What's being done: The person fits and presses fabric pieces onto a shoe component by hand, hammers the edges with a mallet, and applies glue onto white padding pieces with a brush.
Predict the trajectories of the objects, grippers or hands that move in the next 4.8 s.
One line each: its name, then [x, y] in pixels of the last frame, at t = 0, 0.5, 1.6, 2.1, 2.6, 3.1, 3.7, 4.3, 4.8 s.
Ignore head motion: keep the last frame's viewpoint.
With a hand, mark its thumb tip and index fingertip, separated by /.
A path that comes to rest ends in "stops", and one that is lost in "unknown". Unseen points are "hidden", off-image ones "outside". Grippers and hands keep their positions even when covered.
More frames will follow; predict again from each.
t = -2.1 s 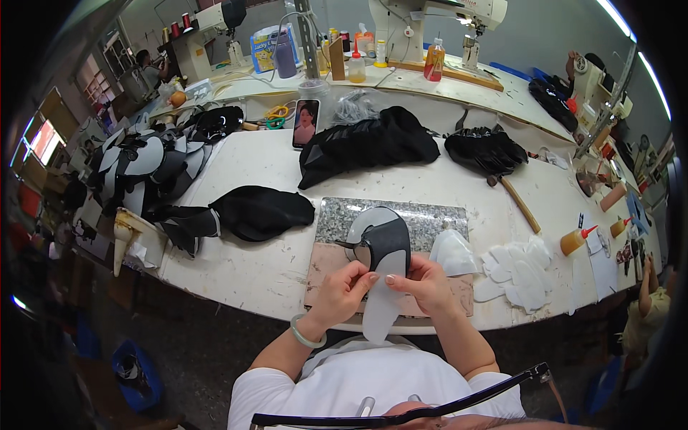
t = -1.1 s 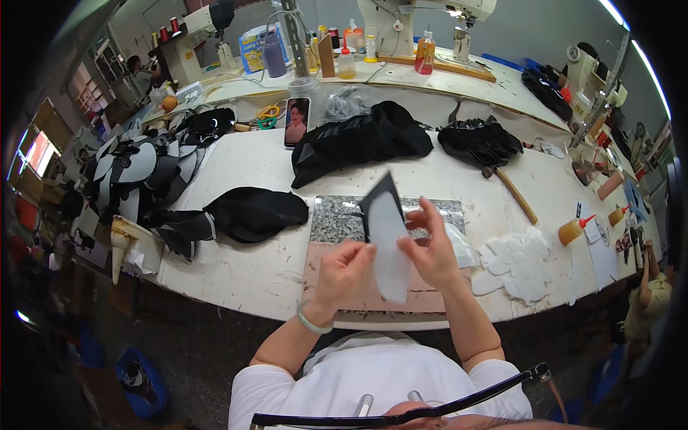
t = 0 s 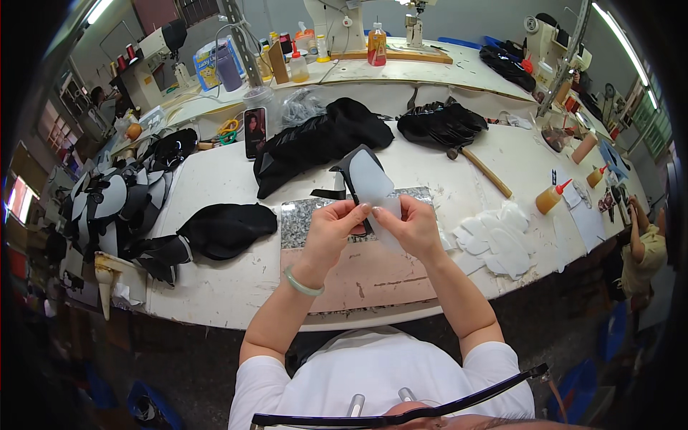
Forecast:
black and gray shoe upper: [368, 188] [366, 180] [341, 188] [334, 199] [323, 211] [331, 218] [337, 219] [337, 223] [331, 218]
left hand: [362, 204]/[368, 207] [355, 186]/[361, 190] [335, 202]/[344, 205] [331, 215]/[340, 214] [329, 226]/[327, 213] [327, 230]/[333, 226] [333, 234]/[337, 229] [329, 231]/[337, 220] [336, 232]/[329, 216]
right hand: [378, 211]/[384, 215] [371, 194]/[382, 201] [349, 220]/[363, 227] [344, 230]/[362, 238] [339, 239]/[355, 244] [343, 246]/[341, 225] [346, 236]/[342, 219] [343, 233]/[343, 220] [359, 238]/[367, 220]

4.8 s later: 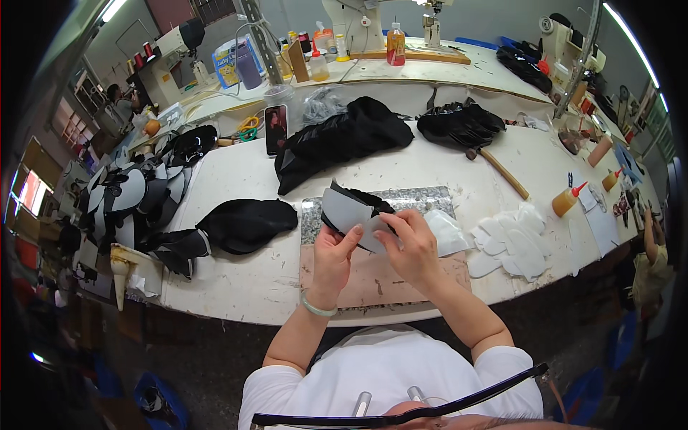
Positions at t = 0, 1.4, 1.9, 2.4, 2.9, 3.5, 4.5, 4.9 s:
black and gray shoe upper: [354, 215] [330, 231] [340, 231] [357, 198] [355, 209] [372, 252] [362, 262] [360, 246]
stack of white curved padding pieces: [447, 232] [447, 232] [447, 232] [447, 232] [447, 232] [447, 232] [437, 234] [470, 197]
left hand: [358, 229]/[351, 213] [359, 241]/[359, 231] [358, 249]/[357, 233] [343, 242]/[348, 220] [321, 229]/[324, 197] [331, 248]/[326, 221] [332, 244]/[316, 215] [320, 241]/[314, 231]
right hand: [380, 236]/[389, 218] [368, 244]/[375, 245] [372, 244]/[385, 242] [366, 239]/[369, 235] [382, 221]/[374, 184] [393, 201]/[389, 180] [444, 245]/[449, 211] [476, 201]/[481, 179]

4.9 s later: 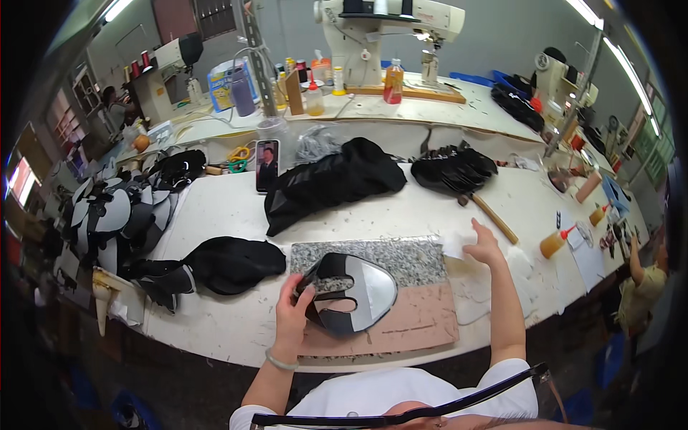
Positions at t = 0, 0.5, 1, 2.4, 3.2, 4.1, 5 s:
black and gray shoe upper: [347, 293] [341, 307] [335, 318] [368, 269] [367, 268] [362, 276] [356, 282]
wooden-handled hammer: [490, 216] [490, 216] [490, 216] [483, 207] [416, 299] [421, 306] [410, 306]
stack of white curved padding pieces: [458, 243] [459, 260] stops
left hand: [306, 289]/[300, 276] [297, 319]/[307, 312] [298, 329]/[307, 323] [360, 320]/[366, 308] [359, 321]/[366, 307] [357, 320]/[360, 311] [344, 324]/[350, 314]
right hand: [463, 245]/[468, 223] [286, 255]/[288, 246] [261, 246]/[268, 243] [482, 215]/[487, 214] [404, 305]/[394, 290] [403, 311]/[396, 298] [396, 312]/[385, 301]

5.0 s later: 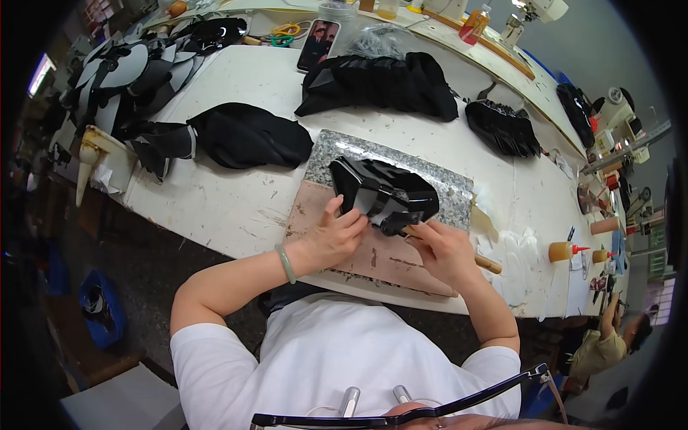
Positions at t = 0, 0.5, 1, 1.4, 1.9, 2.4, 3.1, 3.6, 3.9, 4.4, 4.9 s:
black and gray shoe upper: [384, 193] [375, 188] [370, 182] [361, 181] [359, 180] [370, 176] [412, 172] [366, 207] [352, 216] [365, 244] [348, 254]
wooden-handled hammer: [441, 242] [433, 240] [416, 239] [412, 239] [403, 235] [540, 237] [546, 218] [548, 229] stops
left hand: [355, 236]/[364, 227] [350, 230]/[362, 220] [344, 222]/[350, 216] [334, 209]/[350, 199] [327, 203]/[347, 188] [375, 229]/[369, 211] [355, 151]/[376, 139] [341, 179]/[374, 187] [320, 198]/[326, 216] [282, 210]/[295, 228] [284, 211]/[296, 232]
right hand: [416, 243]/[411, 225] [406, 236]/[405, 222] [400, 236]/[394, 214] [391, 231]/[383, 209] [385, 229]/[378, 205] [546, 215]/[541, 210] [542, 204]/[549, 205] [398, 270]/[414, 211] [420, 218]/[399, 216] [444, 242]/[428, 224] [425, 246]/[423, 222]

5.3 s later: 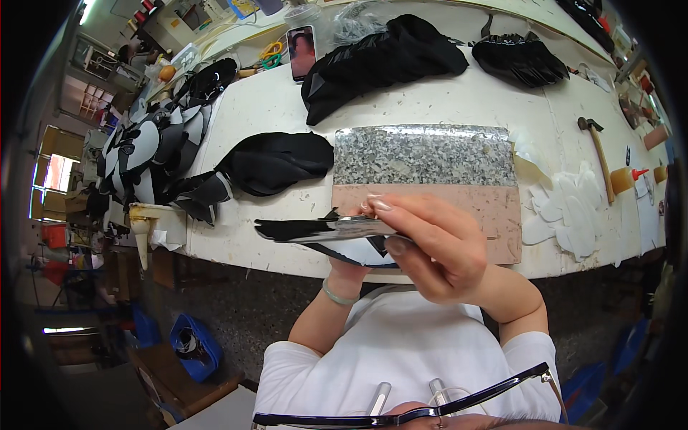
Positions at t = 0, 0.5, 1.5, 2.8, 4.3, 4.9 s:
black and gray shoe upper: [339, 236] [339, 220] [393, 185] [419, 172] [476, 116] [476, 116]
white glue dispenser pot: [160, 226] [160, 226] [160, 226] [165, 214] [398, 178] [425, 197]
beige cone-shaped cap: [141, 238] [141, 238] [141, 238] [149, 232] [418, 228] [591, 269]
left hand: [336, 214]/[364, 207] [347, 203]/[383, 191] [384, 228]/[380, 208] [148, 245]/[157, 244] [424, 172]/[434, 140] [416, 177]/[419, 136]
right hand: [397, 233]/[385, 201] [382, 204]/[371, 174] [395, 224]/[396, 203] [444, 222]/[428, 201] [402, 232]/[401, 220] [577, 273]/[596, 263]

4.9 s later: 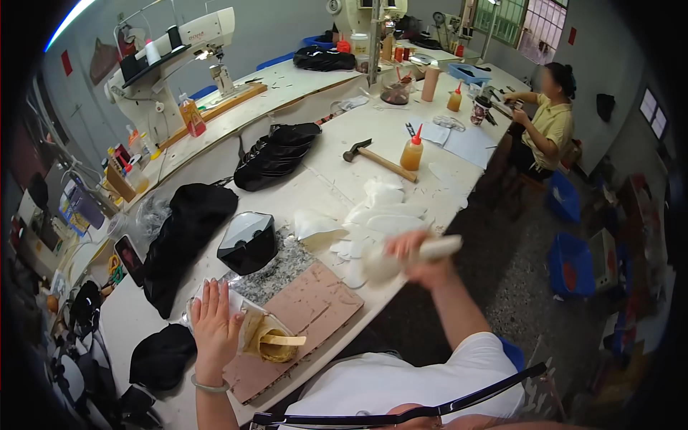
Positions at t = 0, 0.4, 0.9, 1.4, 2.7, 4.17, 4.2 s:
black and gray shoe upper: [248, 243] [248, 243] [249, 233] [154, 281] [230, 355] [210, 366] [210, 367]
white glue dispenser pot: [245, 326] [226, 322] stops
beige cone-shaped cap: [406, 257] [440, 183] [434, 189] stops
glue brush: [283, 341] [283, 341] [283, 341] [277, 336] [267, 365] [274, 329] [274, 328]
left hand: [239, 314]/[222, 286] [212, 277]/[201, 254] [231, 250]/[233, 234] [203, 331]/[202, 307] [233, 398]/[236, 386] [230, 402]/[201, 369] [230, 400]/[201, 368]
right hand: [405, 269]/[412, 246] [433, 180]/[446, 176] [316, 346]/[299, 330] [289, 329]/[291, 324] [295, 363]/[283, 361] [298, 332]/[289, 344] [298, 331]/[290, 344]

